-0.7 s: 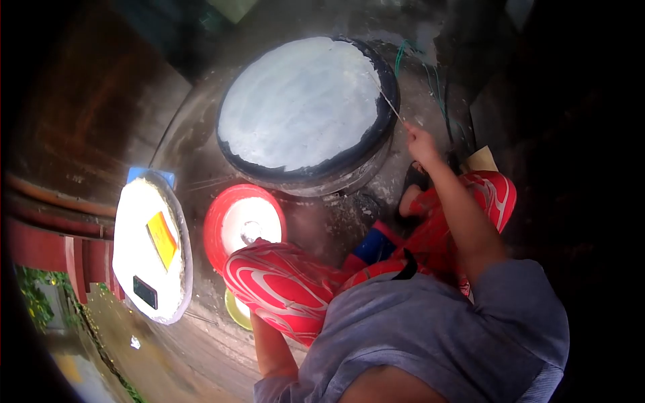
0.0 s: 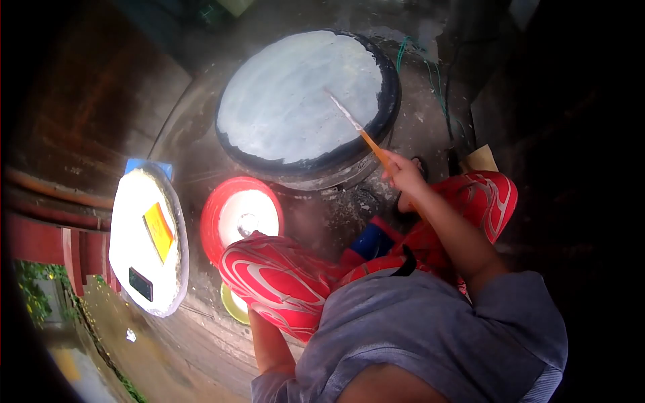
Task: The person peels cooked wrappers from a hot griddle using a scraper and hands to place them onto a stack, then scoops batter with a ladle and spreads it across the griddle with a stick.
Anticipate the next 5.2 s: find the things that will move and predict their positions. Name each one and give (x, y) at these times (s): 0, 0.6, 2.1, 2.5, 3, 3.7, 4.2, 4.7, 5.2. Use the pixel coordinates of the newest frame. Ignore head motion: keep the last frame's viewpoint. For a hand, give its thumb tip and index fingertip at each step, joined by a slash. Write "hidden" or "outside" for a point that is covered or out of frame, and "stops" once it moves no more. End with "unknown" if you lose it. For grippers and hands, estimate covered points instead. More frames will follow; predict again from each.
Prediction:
long wooden spreading stick: (366, 137) (371, 141) (345, 96) (243, 202) (226, 286) (235, 276) (229, 272) (234, 271) (225, 214)
left hand: (244, 270)/(250, 269) (247, 275)/(252, 273) (251, 287)/(255, 284) (268, 302)/(258, 305) (264, 315)/(270, 314) (268, 307)/(274, 306) (259, 319)/(265, 322) (266, 307)/(273, 306) (259, 308)/(253, 310)
right hand: (387, 162)/(383, 152) (395, 173)/(391, 158) (370, 135)/(366, 106) (297, 190)/(274, 180) (228, 278)/(229, 274) (232, 266)/(234, 267) (229, 265)/(229, 266) (232, 262)/(233, 264) (250, 206)/(241, 201)

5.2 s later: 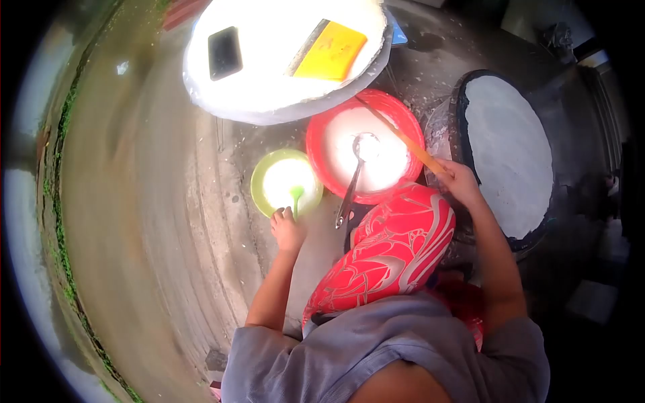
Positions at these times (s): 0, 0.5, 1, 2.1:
long wooden spreading stick: (405, 139) (403, 131) (403, 152) (403, 152)
green plastic spoon: (296, 206) (304, 226) (304, 226) hidden
yellow scraper: (329, 51) (329, 51) (353, 35) (551, 229)
left hand: (299, 218)/(289, 210) (331, 118)/(329, 100) (338, 53)/(339, 51) (452, 205)/(446, 179)
right hand: (438, 175)/(435, 159) (413, 199)/(407, 194) (444, 228)/(440, 221) (556, 232)/(565, 238)

